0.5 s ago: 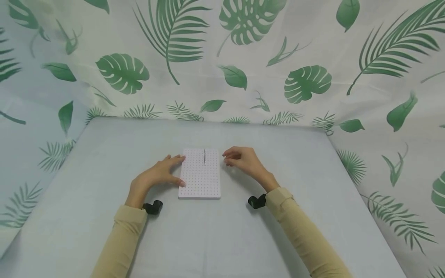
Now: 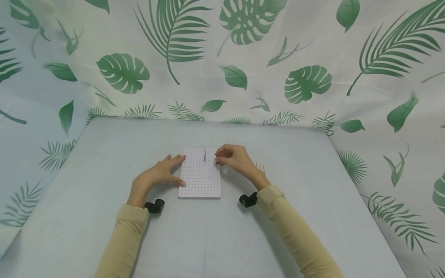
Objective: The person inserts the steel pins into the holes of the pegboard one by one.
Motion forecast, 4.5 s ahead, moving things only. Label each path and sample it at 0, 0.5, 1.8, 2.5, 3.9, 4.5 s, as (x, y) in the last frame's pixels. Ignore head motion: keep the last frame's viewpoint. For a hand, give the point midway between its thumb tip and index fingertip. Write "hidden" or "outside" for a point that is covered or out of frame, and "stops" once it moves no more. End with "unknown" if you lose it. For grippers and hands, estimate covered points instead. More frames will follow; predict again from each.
thin steel pin: (216, 161) (208, 161) (204, 163) stops
right hand: (224, 158) (216, 158) (212, 163) (213, 164) (238, 162) (251, 165)

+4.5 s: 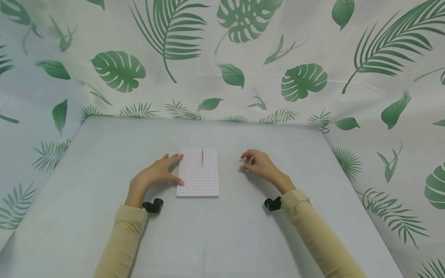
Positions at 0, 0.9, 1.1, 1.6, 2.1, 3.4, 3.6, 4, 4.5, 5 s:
thin steel pin: (245, 164) (245, 164) (245, 163) (245, 161) (239, 160) (220, 160) (216, 160) (209, 161) (204, 162) (203, 163)
right hand: (248, 163) (252, 165) (252, 165) (252, 160) (247, 158) (227, 157) (224, 157) (218, 159) (213, 160) (211, 162)

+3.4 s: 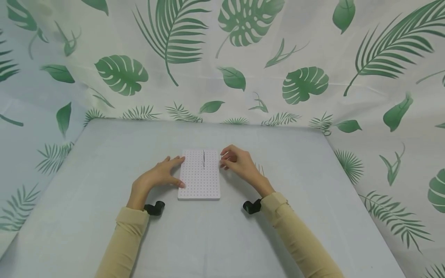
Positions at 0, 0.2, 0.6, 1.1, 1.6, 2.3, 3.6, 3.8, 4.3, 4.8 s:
thin steel pin: (221, 162) (218, 162) (211, 164) (206, 164) (205, 165) stops
right hand: (228, 159) (225, 160) (220, 162) (214, 162) (212, 164) (211, 166) (224, 166) (231, 167) (245, 166) (257, 167)

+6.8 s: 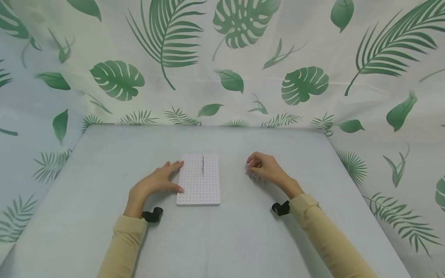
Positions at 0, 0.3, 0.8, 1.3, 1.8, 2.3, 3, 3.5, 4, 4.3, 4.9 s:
thin steel pin: (247, 168) (241, 165) (231, 163) (222, 163) (215, 162) (208, 160) stops
right hand: (256, 167) (249, 165) (239, 161) (231, 159) (225, 156) (219, 156) (215, 159) (215, 159) (217, 159) (224, 158) (242, 162)

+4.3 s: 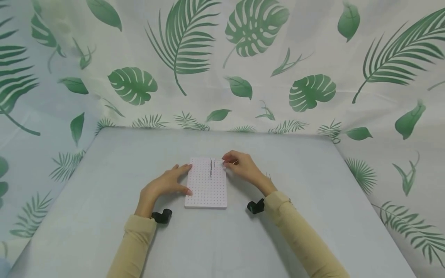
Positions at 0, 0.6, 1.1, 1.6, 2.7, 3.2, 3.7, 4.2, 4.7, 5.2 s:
thin steel pin: (260, 175) (260, 175) (260, 175) (260, 175) (261, 174) (257, 172) (250, 170) (243, 169) (234, 168) (227, 167)
right hand: (232, 162) (249, 166) (263, 172) (269, 175) (267, 174) (265, 171) (257, 169) (250, 168) (242, 165) (236, 163)

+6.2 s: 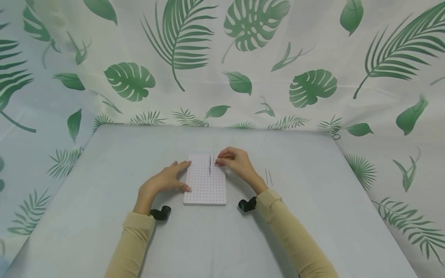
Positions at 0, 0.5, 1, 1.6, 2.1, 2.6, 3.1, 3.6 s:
right hand: (225, 159) (223, 160) (221, 161) (224, 162) (234, 162) (246, 167) (263, 171) (272, 175)

